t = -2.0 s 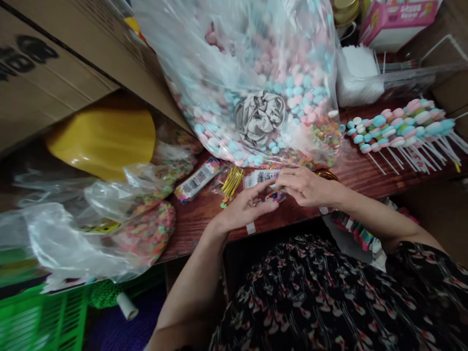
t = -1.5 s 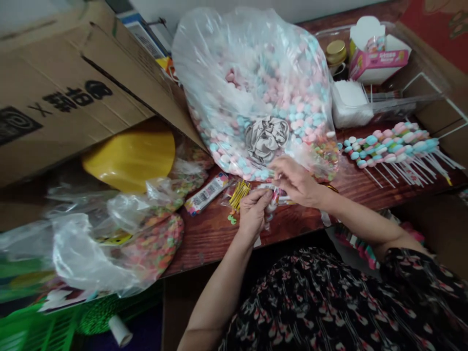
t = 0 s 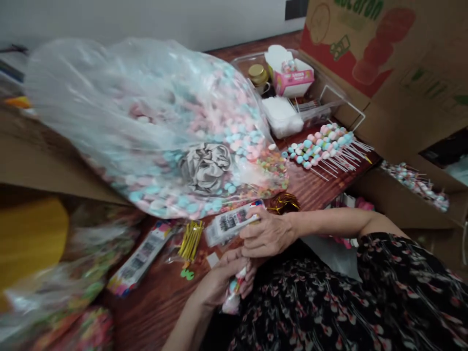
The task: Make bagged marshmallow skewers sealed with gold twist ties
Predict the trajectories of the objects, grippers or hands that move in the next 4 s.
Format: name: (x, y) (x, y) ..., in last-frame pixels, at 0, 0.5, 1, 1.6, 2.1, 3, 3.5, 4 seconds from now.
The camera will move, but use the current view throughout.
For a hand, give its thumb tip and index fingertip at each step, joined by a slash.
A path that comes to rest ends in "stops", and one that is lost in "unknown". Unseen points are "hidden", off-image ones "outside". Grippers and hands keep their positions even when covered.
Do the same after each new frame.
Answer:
bagged marshmallow skewer: (235, 288) (235, 270) (235, 256) (244, 232) (248, 233) (260, 231) (261, 233) (253, 252)
gold twist tie: hidden hidden hidden hidden (278, 200) (269, 213) (278, 203) hidden
left hand: (248, 259)/(243, 274) (250, 262)/(256, 254) (239, 246)/(241, 243) (248, 223)/(247, 222) (254, 223)/(253, 223) (265, 221)/(264, 219) (266, 223)/(267, 222) (258, 233)/(260, 231)
right hand: (254, 253)/(249, 259) (264, 245)/(264, 247) (273, 206)/(273, 208) (281, 200)/(283, 200) (281, 198)/(279, 201) (274, 214)/(271, 215) (280, 209)/(280, 211) (263, 229)/(247, 235)

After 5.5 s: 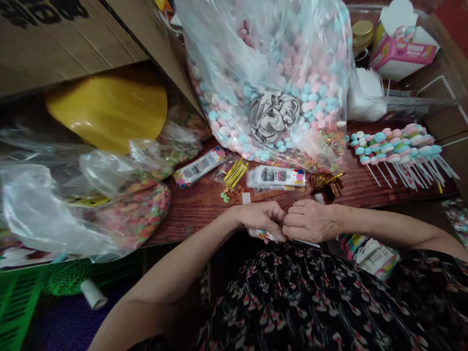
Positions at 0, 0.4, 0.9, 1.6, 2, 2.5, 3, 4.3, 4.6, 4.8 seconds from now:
bagged marshmallow skewer: (265, 235) (263, 219) (262, 200) (179, 293) hidden hidden hidden hidden hidden hidden
left hand: (286, 245)/(283, 241) (272, 197)/(267, 193) (269, 206)/(265, 180) (181, 287)/(181, 282) (281, 182)/(284, 176) (276, 181)/(279, 182) (281, 182)/(281, 183) (283, 179)/(284, 175) (292, 183)/(292, 172) (313, 166)/(317, 164)
right hand: (289, 234)/(289, 231) (285, 193)/(280, 190) (268, 206)/(268, 209) (294, 220)/(288, 223) (380, 173)/(373, 171) (375, 163)/(371, 162) (375, 139)/(372, 140) (347, 99)/(357, 111) (401, 102)/(406, 119) (418, 145)/(411, 150)

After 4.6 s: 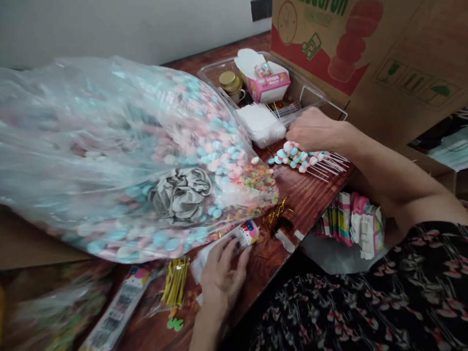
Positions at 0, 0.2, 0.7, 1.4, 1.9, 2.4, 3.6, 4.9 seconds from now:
pastel marshmallow skewer: hidden (316, 155) (306, 183) (284, 208) (241, 249) (228, 259) (269, 222) (268, 225)
small pastel marshmallow: hidden hidden hidden (268, 198) (221, 236) (206, 254) (257, 217) (255, 222)
left hand: (246, 250)/(240, 240) (252, 226)/(255, 221) (276, 168)/(277, 172) (267, 203)/(269, 196) (223, 238)/(220, 231) (209, 262)/(205, 250) (239, 249)/(243, 239) (229, 257)/(231, 258)
right hand: (286, 130)/(300, 138) (321, 152)/(320, 156) (323, 194)/(319, 194) (305, 215)/(298, 216) (260, 264)/(254, 265) (251, 268)/(250, 278) (290, 237)/(284, 236) (288, 236)/(284, 238)

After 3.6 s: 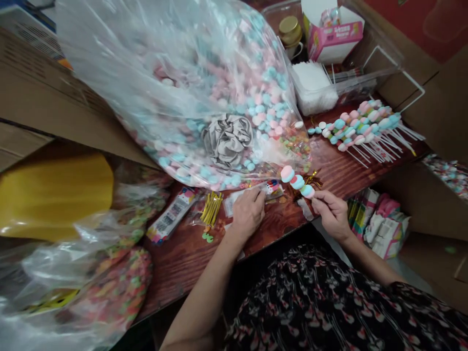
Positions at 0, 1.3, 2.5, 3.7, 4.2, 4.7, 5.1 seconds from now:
pastel marshmallow skewer: (298, 182) (293, 187) (294, 191) (275, 199) stops
small pastel marshmallow: (287, 175) (283, 180) (279, 195) hidden hidden hidden hidden
clear printed candy bag: (256, 194) (257, 196) (257, 199) (256, 198) (258, 201) stops
left hand: (262, 199)/(267, 193) (254, 202)/(255, 204) (255, 204)/(256, 205) (257, 206)/(259, 202) (261, 205)/(264, 198) (260, 205)/(259, 204) (274, 211)/(267, 207)
right hand: (314, 201)/(308, 199) (310, 202)/(305, 203) (329, 188)/(317, 190) (300, 204)/(294, 200) (296, 203)/(291, 200) (304, 207)/(296, 206) (304, 204)/(297, 199)

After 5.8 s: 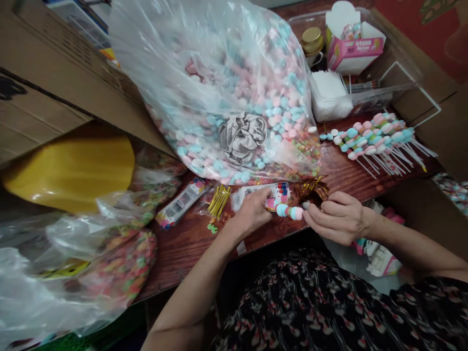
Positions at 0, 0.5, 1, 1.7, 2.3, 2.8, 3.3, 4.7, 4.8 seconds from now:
pastel marshmallow skewer: (285, 211) (287, 211) (290, 220) (291, 208) (288, 219) (282, 212) (283, 208) (257, 221) (256, 220)
clear printed candy bag: (271, 205) (273, 209) (275, 213) (273, 210) (275, 214) (277, 213) (278, 208) (256, 222) (256, 220)
left hand: (268, 209)/(269, 206) (274, 215)/(276, 212) (274, 215)/(275, 213) (280, 218)/(277, 214) (273, 218)/(276, 216) (287, 218)/(285, 212) (286, 219)/(288, 184) (260, 222)/(265, 212) (261, 227)/(264, 203)
right hand: (312, 224)/(307, 219) (316, 219)/(309, 215) (323, 240)/(315, 232) (319, 210)/(315, 210) (316, 228)/(312, 226) (305, 217)/(302, 213) (300, 210)/(302, 208) (270, 217)/(260, 214) (268, 218)/(258, 208)

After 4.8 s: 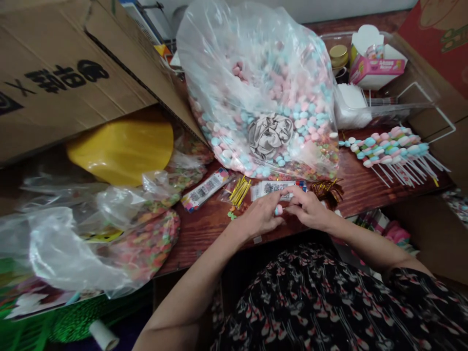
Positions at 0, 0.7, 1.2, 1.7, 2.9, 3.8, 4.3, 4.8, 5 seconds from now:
pastel marshmallow skewer: (278, 210) (280, 203) (278, 204) (279, 201) (265, 252) (272, 228) (271, 230) (279, 222) (279, 218)
clear printed candy bag: (277, 210) (276, 203) (277, 204) (277, 201) (265, 252) (272, 228) (271, 230) (279, 222) (279, 218)
gold twist tie: hidden hidden hidden hidden hidden hidden (301, 216) (292, 200) (290, 205)
left hand: (280, 218)/(285, 195) (266, 203)/(268, 203) (275, 205)/(275, 206) (288, 211)/(289, 194) (280, 235)/(273, 247) (280, 223)/(278, 220) (281, 215)/(282, 217) (288, 208)/(288, 206) (288, 211)/(288, 208)
right hand: (290, 208)/(281, 198) (292, 203)/(291, 196) (289, 202)/(281, 200) (294, 198)/(290, 201) (288, 234)/(275, 236) (304, 215)/(302, 218) (296, 209)/(291, 207) (296, 204)/(294, 204) (291, 204)/(290, 203)

